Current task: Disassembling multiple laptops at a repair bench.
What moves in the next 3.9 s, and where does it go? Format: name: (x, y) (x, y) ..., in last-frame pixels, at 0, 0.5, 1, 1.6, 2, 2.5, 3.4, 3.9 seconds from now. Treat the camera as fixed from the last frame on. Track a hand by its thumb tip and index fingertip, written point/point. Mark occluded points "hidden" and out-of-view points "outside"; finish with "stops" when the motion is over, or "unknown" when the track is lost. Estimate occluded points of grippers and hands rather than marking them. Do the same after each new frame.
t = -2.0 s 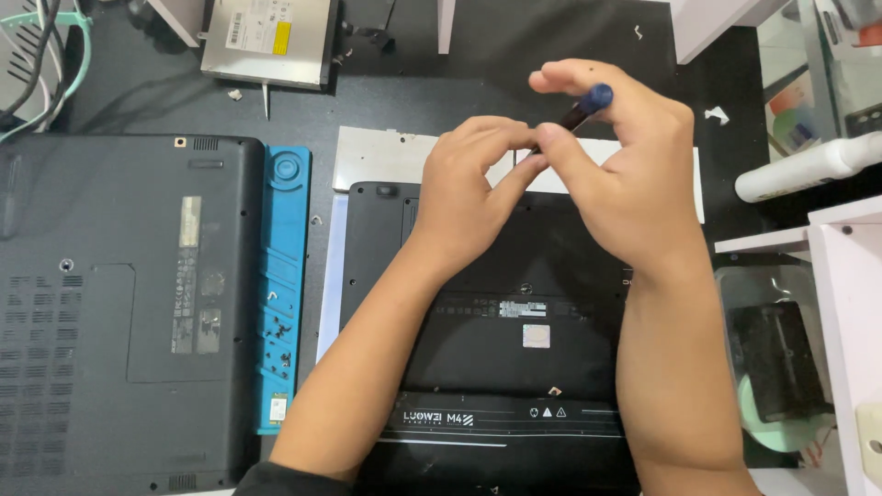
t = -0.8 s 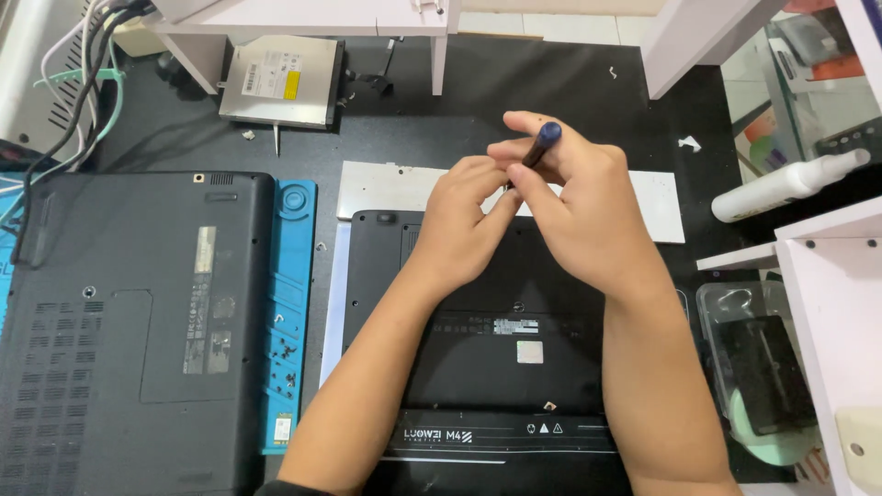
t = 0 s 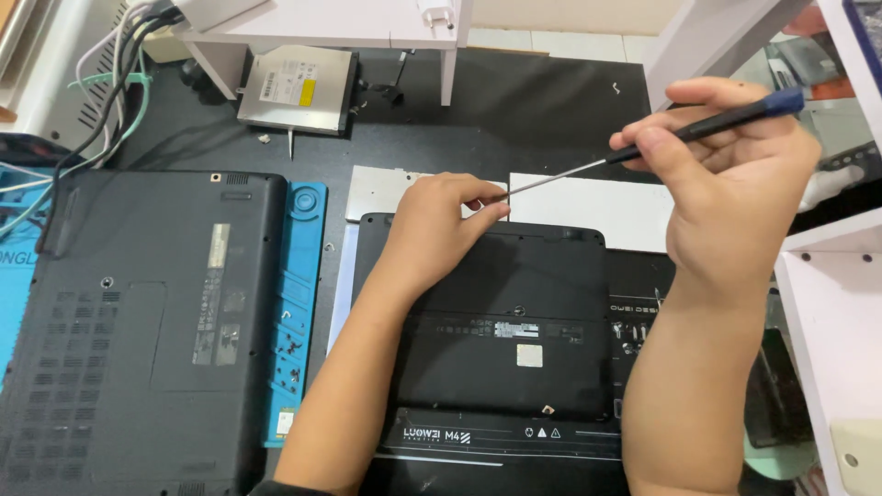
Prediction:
black screwdriver with blue cap: (637, 150) (648, 216) (674, 309) (638, 302) hidden hidden hidden hidden
black access panel with silver lining: (503, 270) (503, 270) (503, 270) (503, 270) (503, 270) (505, 269) (518, 252) (608, 202)
left hand: (505, 208)/(501, 193) (309, 322)/(305, 311) (308, 361)/(297, 331) (403, 376)/(379, 319) (582, 464)/(603, 401) (575, 433)/(593, 382) stops
right hand: (651, 124)/(680, 87) (638, 152)/(681, 81) (649, 283)/(673, 254) (647, 267)/(650, 254) (580, 254)/(574, 246) (537, 233)/(559, 243) (562, 209)/(583, 234) (661, 189)/(665, 213)

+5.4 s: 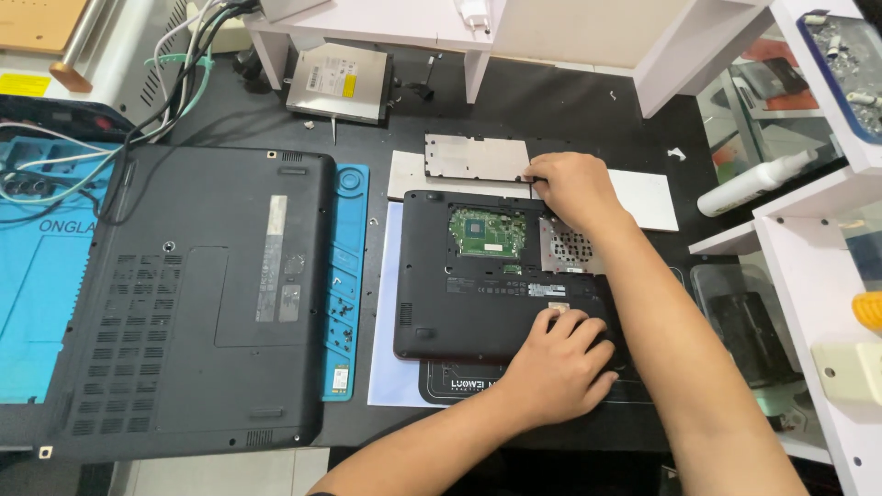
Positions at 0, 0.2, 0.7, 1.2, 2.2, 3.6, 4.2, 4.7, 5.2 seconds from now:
small black laptop bottom cover: (509, 278) (509, 278) (509, 278) (509, 284) (512, 281) (520, 280) (526, 279) (520, 283) (545, 245)
left hand: (611, 380)/(603, 354) (606, 376)/(603, 355) (588, 376)/(598, 337) (438, 222)/(406, 185) (433, 217)/(418, 188) (452, 227)/(417, 184) (445, 224)/(412, 186) (443, 222)/(412, 188) (375, 185)/(394, 180)
right hand: (541, 182)/(529, 177) (536, 184)/(528, 178) (546, 215)/(547, 197) (567, 230)/(602, 206) (584, 222)/(594, 206) (583, 177)/(603, 199) (661, 250)/(650, 219) (629, 336)/(633, 290) (669, 328)/(668, 281)

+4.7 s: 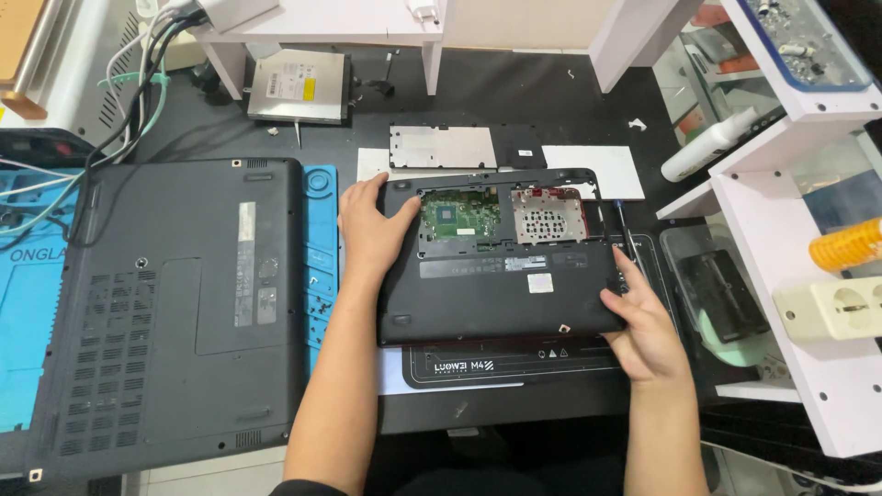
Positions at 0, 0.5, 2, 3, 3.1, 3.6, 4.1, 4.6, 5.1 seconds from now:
small black laptop bottom cover: (498, 256) (517, 217) (137, 309) (161, 317) (170, 312) stops
left hand: (417, 207)/(384, 178) (345, 176)/(364, 170) (177, 428)/(146, 406) (173, 471)/(158, 443) (197, 468)/(172, 454) (290, 462)/(175, 481) (494, 352)/(450, 291) (481, 313)/(437, 249) (479, 312)/(439, 250)
right hand: (605, 293)/(606, 250) (640, 279)/(636, 237) (609, 294)/(604, 283) (599, 298)/(596, 286) (598, 297)/(595, 285) (603, 295)/(600, 284) (535, 280)/(534, 268) (468, 268)/(469, 256) (467, 274)/(464, 256)

